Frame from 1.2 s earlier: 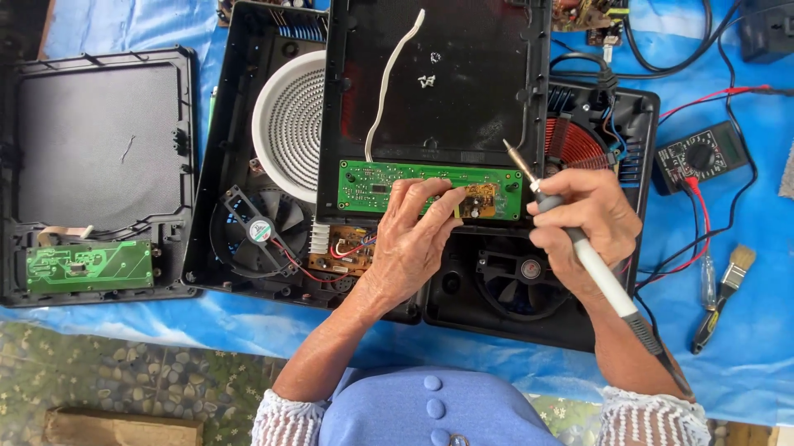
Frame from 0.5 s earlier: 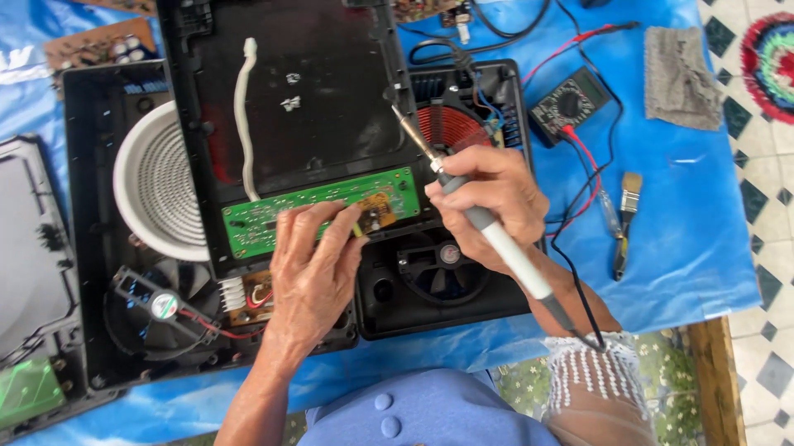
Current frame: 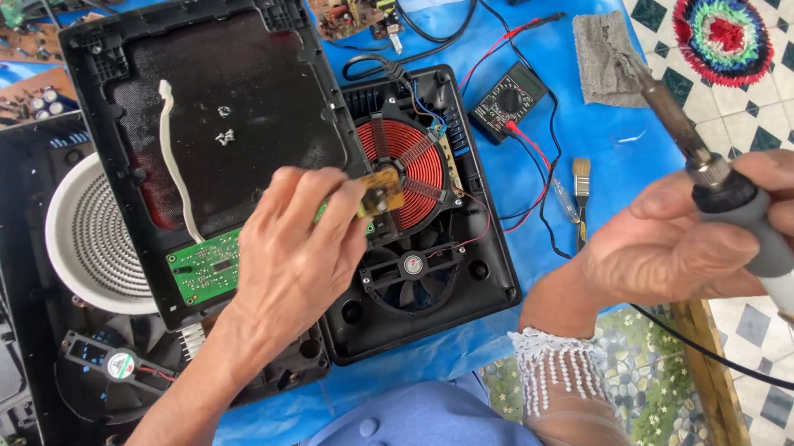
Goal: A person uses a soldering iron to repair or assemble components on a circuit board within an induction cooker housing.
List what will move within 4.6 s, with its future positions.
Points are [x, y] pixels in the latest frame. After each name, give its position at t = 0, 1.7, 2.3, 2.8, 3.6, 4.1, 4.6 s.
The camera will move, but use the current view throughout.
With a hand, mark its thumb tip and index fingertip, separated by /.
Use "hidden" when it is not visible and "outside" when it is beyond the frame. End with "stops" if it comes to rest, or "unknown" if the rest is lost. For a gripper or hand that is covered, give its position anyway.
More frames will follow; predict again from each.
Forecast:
white and gray soldering iron: [757, 235] [613, 186] [431, 213] [395, 237] [381, 246] stops
small brown circuit board: [376, 195] [51, 69] [231, 242] [253, 262] [240, 265] [261, 266] [270, 260]
left hand: [358, 198]/[357, 195] [62, 65]/[20, 86] [232, 255]/[213, 242] [249, 279]/[244, 262] [234, 283]/[227, 265] [249, 282]/[249, 262] [263, 274]/[257, 258]
right hand: [731, 249]/[789, 206] [574, 206]/[581, 161] [371, 231]/[384, 205] [333, 246]/[343, 232] [325, 250]/[332, 239] stops

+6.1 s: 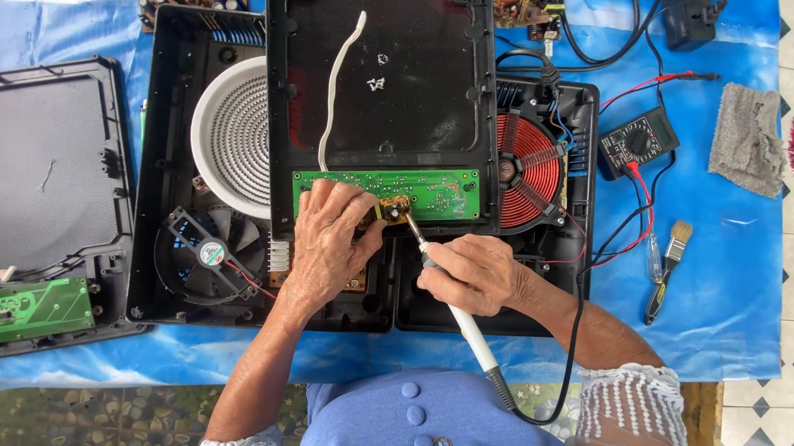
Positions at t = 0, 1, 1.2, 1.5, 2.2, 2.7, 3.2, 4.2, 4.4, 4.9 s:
white and gray soldering iron: [457, 307] [456, 305] [458, 308] [460, 313] [458, 299] [466, 297] [484, 293] [489, 301] [470, 302] [464, 308]
left hand: [382, 215]/[375, 207] [382, 213]/[375, 203] [382, 214]/[375, 203] [382, 214]/[373, 204] [377, 216]/[374, 205] [370, 222]/[372, 198] [367, 218]/[364, 192] [373, 220]/[365, 195] [374, 222]/[365, 198] [383, 226]/[372, 205]
right hand: [425, 281]/[423, 277] [426, 277]/[425, 273] [427, 285]/[426, 278] [428, 288]/[426, 281] [425, 277]/[424, 270] [431, 272]/[432, 267] [439, 271]/[443, 261] [438, 281]/[444, 271] [427, 281]/[431, 272] [426, 285]/[428, 279]

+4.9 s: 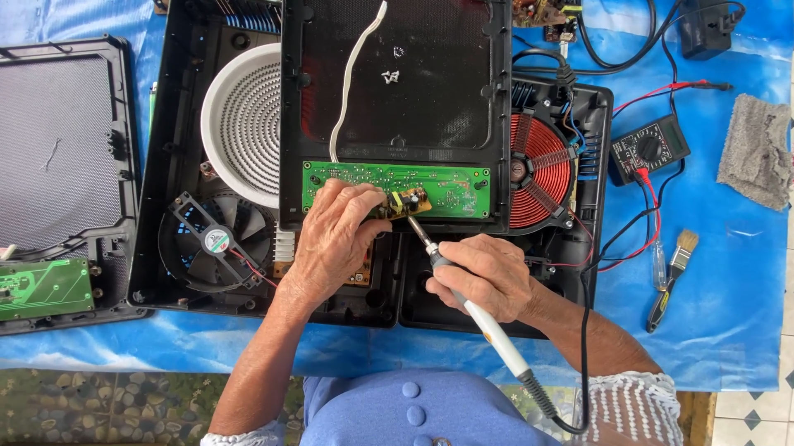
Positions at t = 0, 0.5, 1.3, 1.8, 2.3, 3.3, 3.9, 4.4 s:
white and gray soldering iron: [471, 307] [488, 316] [477, 305] [469, 312] [498, 307] [534, 211] [548, 212] [525, 240]
left hand: [392, 221]/[383, 199] [395, 222]/[386, 201] [397, 222]/[387, 201] [397, 224]/[388, 200] [391, 223]/[391, 197] [410, 220]/[395, 202] [403, 224]/[399, 215] [406, 225]/[407, 191]
right hand: [434, 282]/[437, 276] [442, 292]/[447, 284] [432, 284]/[437, 275] [425, 289]/[431, 281] [444, 285]/[455, 275] [487, 198]/[488, 199] [500, 201]/[502, 202] [469, 225]/[477, 220]

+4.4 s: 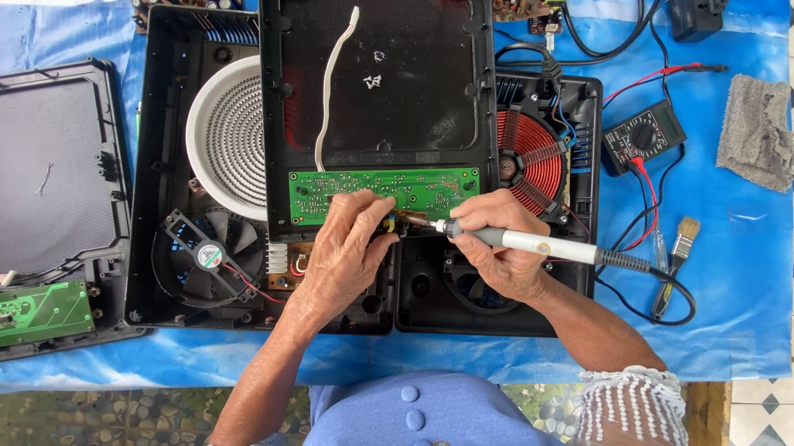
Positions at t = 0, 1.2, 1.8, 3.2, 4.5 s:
white and gray soldering iron: [514, 240] [478, 233] [504, 226] [513, 222] [510, 230]
right hand: [455, 228]/[464, 222] [417, 227]/[424, 224] [437, 221]/[445, 217] [450, 212]/[458, 210] [452, 214]/[457, 219]

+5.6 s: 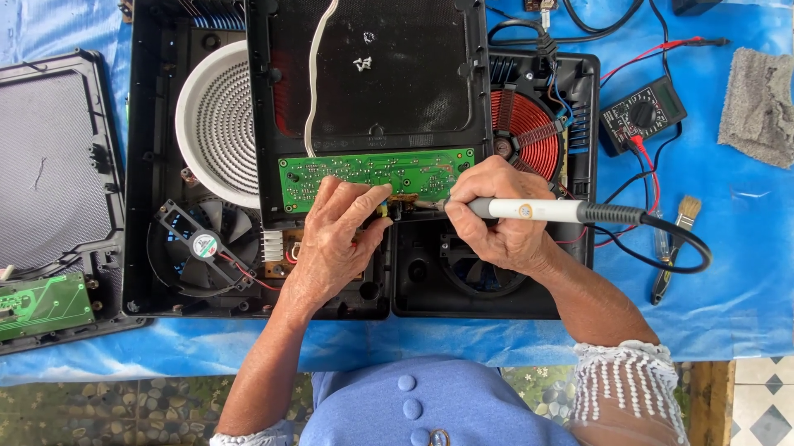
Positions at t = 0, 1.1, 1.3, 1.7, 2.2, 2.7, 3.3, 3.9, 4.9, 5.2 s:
white and gray soldering iron: [506, 208] [507, 218] [506, 220] [505, 222] [493, 228] [493, 230] [512, 225] [501, 230] [494, 248] [487, 245]
left hand: [386, 213]/[390, 186] [387, 212]/[378, 179] [387, 212]/[375, 180] [383, 212]/[373, 181] [383, 211]/[367, 185] [383, 213]/[367, 188] [383, 212]/[369, 185] [381, 214]/[368, 189] [389, 213]/[382, 179] [390, 212]/[383, 177]
right hand: [448, 194]/[457, 202] [446, 205]/[452, 200] [441, 208]/[452, 200] [444, 208]/[457, 205] [438, 218]/[445, 208] [437, 219]/[447, 208] [456, 210]/[469, 202] [447, 214]/[454, 210] [436, 215]/[442, 221] [435, 220]/[441, 229]

